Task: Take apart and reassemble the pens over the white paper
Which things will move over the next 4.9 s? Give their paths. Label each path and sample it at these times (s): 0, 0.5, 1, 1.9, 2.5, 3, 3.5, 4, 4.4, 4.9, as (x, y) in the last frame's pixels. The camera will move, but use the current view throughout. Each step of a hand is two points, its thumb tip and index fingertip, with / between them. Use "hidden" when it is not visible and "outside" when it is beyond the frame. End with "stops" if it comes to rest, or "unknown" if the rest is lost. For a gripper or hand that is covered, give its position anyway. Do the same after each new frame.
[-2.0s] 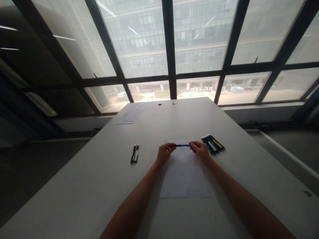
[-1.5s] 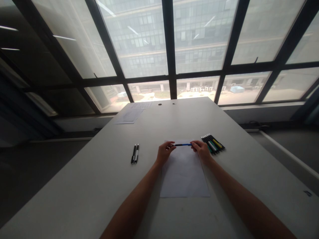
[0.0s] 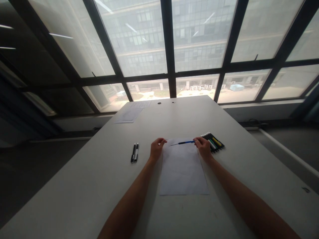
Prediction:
thin pen refill: (176, 145) (175, 145) (175, 145) (177, 150) (179, 151) (176, 150) stops
left hand: (166, 140)/(166, 141) (174, 148)/(174, 148) (174, 148)/(174, 148) (176, 151)/(176, 151) (181, 152)/(181, 151) (172, 144)/(173, 143) (172, 146)/(175, 146) (169, 142)/(172, 140) (181, 151)/(182, 148) (164, 139)/(165, 139)
right hand: (195, 139)/(194, 141) (194, 139)/(193, 141) (197, 138)/(196, 139) (191, 143)/(190, 143) (182, 151)/(182, 152) (187, 147)/(186, 149) (187, 147)/(186, 149) (187, 147)/(186, 149) (183, 148)/(182, 150) (185, 152)/(184, 153)

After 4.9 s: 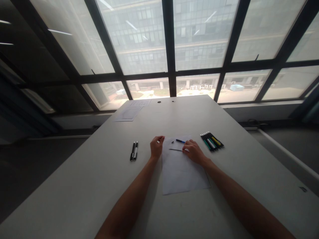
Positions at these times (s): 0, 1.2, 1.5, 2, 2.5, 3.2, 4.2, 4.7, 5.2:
thin pen refill: (176, 150) (180, 143) (179, 144) (181, 143) (183, 138) (183, 138) (182, 142) stops
left hand: (164, 137)/(164, 138) (172, 143)/(172, 143) (173, 144)/(173, 144) (166, 139)/(168, 134) (172, 144)/(173, 139) (172, 146)/(172, 142) (174, 143)/(174, 142) stops
right hand: (184, 151)/(183, 152) (188, 143)/(187, 145) (185, 146)/(183, 145) (185, 145)/(185, 147) (189, 142)/(188, 143) (189, 142)/(188, 143) (189, 143)/(188, 144) stops

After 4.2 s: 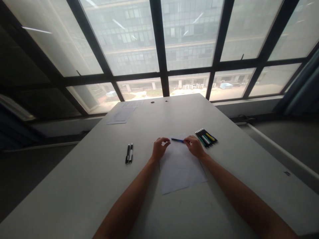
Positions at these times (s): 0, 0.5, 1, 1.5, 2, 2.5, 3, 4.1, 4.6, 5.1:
blue pen barrel with black grip: (179, 141) (179, 141) (179, 141) (179, 141) (179, 141) (180, 140) (185, 133) (184, 134) (184, 136) (179, 139)
thin pen refill: (178, 141) (178, 142) (178, 142) (177, 142) (177, 140) (170, 136) (167, 134) (170, 136) (171, 137) (169, 140)
left hand: (170, 142)/(170, 141) (170, 142)/(170, 141) (171, 143)/(171, 142) (171, 143)/(171, 141) (170, 141)/(170, 142) (165, 138)/(166, 139) (162, 137)/(163, 138) (163, 138)/(164, 138) (164, 139)/(165, 139) (167, 140)/(168, 140)
right hand: (185, 141)/(184, 142) (185, 142)/(184, 143) (184, 142)/(183, 144) (183, 142)/(183, 145) (186, 139)/(183, 140) (185, 142)/(185, 141) (192, 135)/(191, 134) (192, 135)/(191, 134) (192, 136)/(190, 134) (185, 139)/(185, 138)

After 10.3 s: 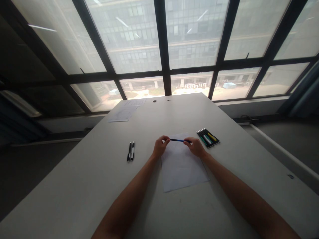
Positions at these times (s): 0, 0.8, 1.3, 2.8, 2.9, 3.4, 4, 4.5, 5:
blue pen barrel with black grip: (179, 141) (179, 140) (180, 140) (180, 141) (180, 140) (180, 141) (180, 138) (193, 142) (195, 144)
small pen tip cone: (170, 139) (170, 140) (170, 140) (171, 140) (171, 140) (171, 141) (171, 140) (190, 151) (191, 154)
right hand: (184, 142)/(183, 142) (184, 142)/(183, 142) (184, 142)/(183, 141) (185, 142)/(183, 142) (185, 142)/(183, 142) (184, 142)/(184, 143) (186, 137)/(185, 135) (196, 130)/(194, 135) (201, 130)/(199, 138)

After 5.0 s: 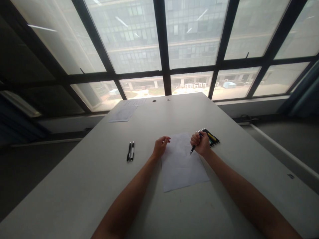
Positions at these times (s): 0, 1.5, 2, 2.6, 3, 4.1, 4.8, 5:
blue pen barrel with black grip: (195, 144) (190, 140) (189, 141) (195, 141) (187, 140) hidden (199, 137) (199, 138)
small pen tip cone: (190, 153) (183, 146) (182, 147) (182, 147) (181, 148) hidden hidden hidden
left hand: (168, 138)/(170, 140) (176, 148)/(177, 145) (176, 148)/(176, 145) (175, 147)/(176, 145) (179, 150)/(177, 145) (174, 141)/(174, 144) stops
right hand: (200, 130)/(199, 138) (182, 142)/(186, 144) (182, 144)/(184, 145) (187, 137)/(187, 137) (187, 144)/(187, 130) unknown

